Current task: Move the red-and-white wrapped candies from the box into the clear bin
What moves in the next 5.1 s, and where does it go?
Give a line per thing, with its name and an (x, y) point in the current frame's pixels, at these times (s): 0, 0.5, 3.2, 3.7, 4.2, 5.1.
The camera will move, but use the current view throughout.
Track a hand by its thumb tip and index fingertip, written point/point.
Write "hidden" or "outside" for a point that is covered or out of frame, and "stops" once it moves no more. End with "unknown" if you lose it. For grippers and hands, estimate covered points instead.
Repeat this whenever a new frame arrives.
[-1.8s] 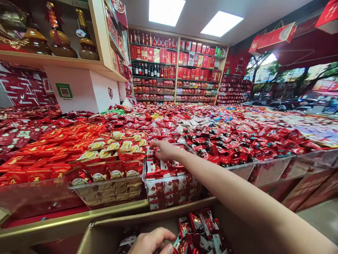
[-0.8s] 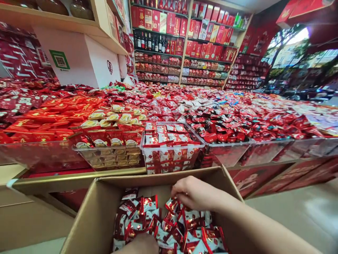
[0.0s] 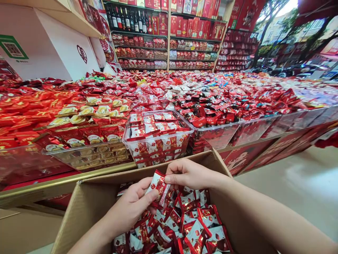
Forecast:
red-and-white wrapped candy: (158, 187) (157, 183) (134, 118) stops
red-and-white wrapped candy: hidden hidden hidden hidden (166, 194) (155, 188)
left hand: (161, 190)/(166, 181) (157, 185)/(158, 170) unknown
right hand: (165, 182)/(169, 185) (165, 165)/(159, 166) (144, 123)/(140, 117) (135, 217)/(130, 212) (165, 199)/(164, 189) (157, 175)/(162, 178)

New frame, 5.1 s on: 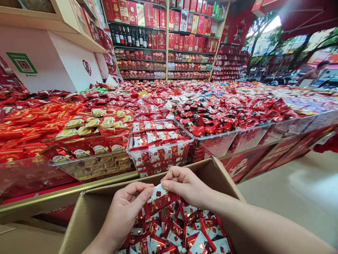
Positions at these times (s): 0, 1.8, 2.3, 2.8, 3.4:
red-and-white wrapped candy: (159, 198) (154, 125) stops
red-and-white wrapped candy: hidden hidden hidden (164, 214) (166, 195)
right hand: (162, 184)/(166, 187) (158, 130)/(159, 129) (153, 200)/(155, 199) (169, 214)/(168, 200) (169, 178)/(173, 188)

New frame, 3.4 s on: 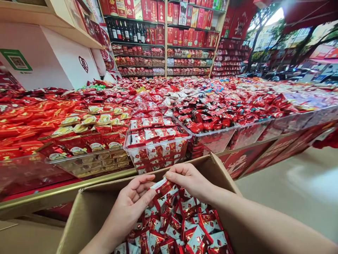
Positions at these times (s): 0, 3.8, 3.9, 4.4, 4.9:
left hand: (156, 189)/(155, 178) (160, 208)/(162, 205) (156, 214)/(160, 210) outside/(169, 251) (162, 189)/(163, 194)
right hand: (166, 174)/(170, 184) (172, 123)/(167, 125) (169, 135)/(163, 136) (173, 191)/(167, 191) (167, 190)/(170, 193)

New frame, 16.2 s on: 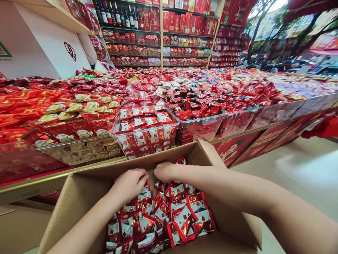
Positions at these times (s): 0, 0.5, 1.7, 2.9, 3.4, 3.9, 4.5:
red-and-white wrapped candy: hidden (142, 187) (124, 172) (149, 119) hidden hidden hidden
red-and-white wrapped candy: hidden hidden hidden (149, 176) (159, 177) (151, 177) (145, 163)
left hand: (148, 174)/(148, 180) (141, 187)/(144, 177) (122, 159)/(120, 145) (127, 163)/(134, 162) (140, 188)/(141, 187) (152, 180)/(151, 181) (138, 167)/(143, 168)
right hand: (151, 181)/(153, 178) (148, 191)/(148, 186) (133, 175)/(137, 171) (146, 118)/(150, 120) (161, 187)/(164, 186) (152, 183)/(157, 177) (143, 173)/(144, 162)

